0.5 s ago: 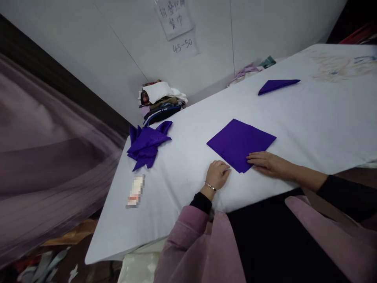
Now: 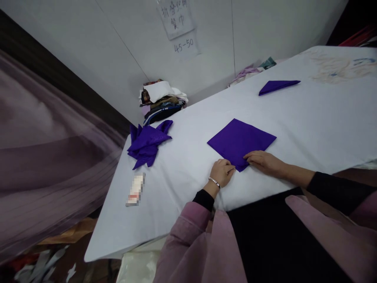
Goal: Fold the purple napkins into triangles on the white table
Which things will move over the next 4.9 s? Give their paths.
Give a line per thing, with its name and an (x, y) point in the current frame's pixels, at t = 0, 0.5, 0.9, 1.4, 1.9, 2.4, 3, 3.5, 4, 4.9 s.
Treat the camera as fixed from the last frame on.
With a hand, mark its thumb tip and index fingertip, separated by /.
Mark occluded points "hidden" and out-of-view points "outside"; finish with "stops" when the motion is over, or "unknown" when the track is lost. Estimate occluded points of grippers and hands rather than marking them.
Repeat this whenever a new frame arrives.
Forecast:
left hand: (234, 169)/(236, 168) (233, 170)/(235, 169) (231, 168)/(233, 165) (235, 164)/(237, 164) (248, 155)/(249, 149) (250, 131)/(245, 124) (249, 133)/(245, 125) (249, 132)/(244, 125) (249, 135)/(246, 127) unknown
right hand: (249, 162)/(245, 164) (249, 164)/(245, 166) (248, 168)/(242, 166) (248, 167)/(239, 164) (264, 135)/(259, 129) (254, 124)/(255, 129) (248, 128)/(250, 130) (269, 137)/(269, 140) (245, 133)/(245, 123) (246, 143)/(249, 131)

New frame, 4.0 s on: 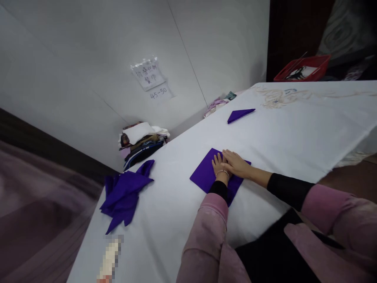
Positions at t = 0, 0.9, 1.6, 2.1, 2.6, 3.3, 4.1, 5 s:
right hand: (224, 164)/(222, 153) (228, 173)/(229, 159) (207, 170)/(205, 159) (210, 162)/(208, 153) (204, 157)/(205, 152) (200, 162)/(200, 153) (217, 148)/(218, 145) (222, 152)/(218, 148)

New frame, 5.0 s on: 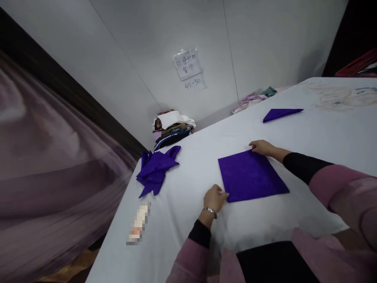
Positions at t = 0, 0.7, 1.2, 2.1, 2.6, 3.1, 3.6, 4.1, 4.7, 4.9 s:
purple cloth napkin: (250, 175) (249, 174) (249, 174) (249, 174) (249, 174) (249, 174) (249, 174) (249, 176) (245, 175) (236, 180)
right hand: (251, 150)/(247, 146) (242, 160)/(241, 151) (250, 170)/(246, 157) (239, 209)/(230, 202) (221, 183)/(214, 175) (214, 174)/(211, 164) (212, 158)/(212, 150) (242, 156)/(240, 153) (256, 157)/(258, 157) (258, 166)/(258, 163)

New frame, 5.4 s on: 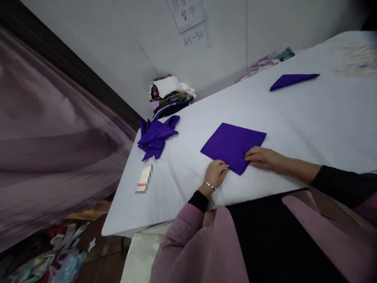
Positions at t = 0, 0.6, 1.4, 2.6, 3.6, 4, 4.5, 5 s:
left hand: (227, 169)/(230, 167) (234, 171)/(235, 168) (235, 171)/(237, 171) (237, 170)/(239, 168) (236, 167)/(238, 168) (236, 167)/(238, 168) (236, 167)/(239, 168) (235, 172)/(239, 168)
right hand: (250, 162)/(243, 162) (243, 167)/(238, 168) (245, 169)/(239, 168) (245, 167)/(243, 169) stops

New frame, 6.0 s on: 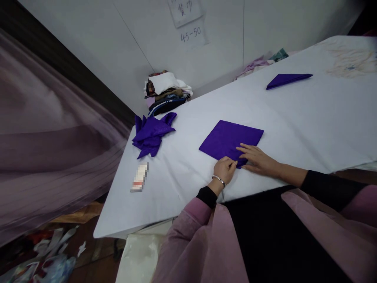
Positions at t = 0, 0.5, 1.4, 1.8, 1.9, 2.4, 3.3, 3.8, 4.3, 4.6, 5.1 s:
left hand: (236, 162)/(237, 168) (238, 166)/(237, 165) (238, 168)/(237, 171) (230, 160)/(232, 158) (232, 159)/(235, 158) (221, 145)/(219, 145) (208, 151)/(205, 146) (204, 155)/(203, 149) (204, 159)/(205, 152) (202, 164)/(204, 156) (204, 165)/(205, 162)
right hand: (243, 167)/(238, 161) (239, 163)/(240, 166) (241, 171)/(235, 170) (243, 172)/(238, 174) (246, 175)/(238, 175) (229, 131)/(228, 133) (228, 130)/(226, 126) (228, 129)/(226, 125) (228, 131)/(226, 127) stops

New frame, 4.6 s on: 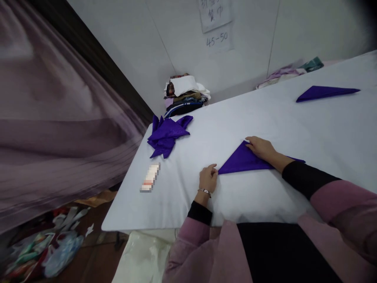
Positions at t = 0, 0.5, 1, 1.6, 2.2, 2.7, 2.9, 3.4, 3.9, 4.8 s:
left hand: (215, 174)/(217, 166) (216, 175)/(218, 173) (215, 174)/(219, 174) (219, 172)/(219, 176) (218, 173)/(225, 173) (227, 166)/(222, 173) (222, 168)/(219, 173) (210, 165)/(211, 166) (252, 157)/(249, 147) (255, 158)/(246, 146)
right hand: (247, 144)/(244, 140) (247, 144)/(245, 140) (247, 144)/(245, 140) (247, 144)/(245, 139) (247, 144)/(246, 141) (247, 144)/(245, 143) (247, 144)/(245, 142) (246, 144)/(245, 142) (247, 142)/(245, 140) (292, 159)/(292, 159)

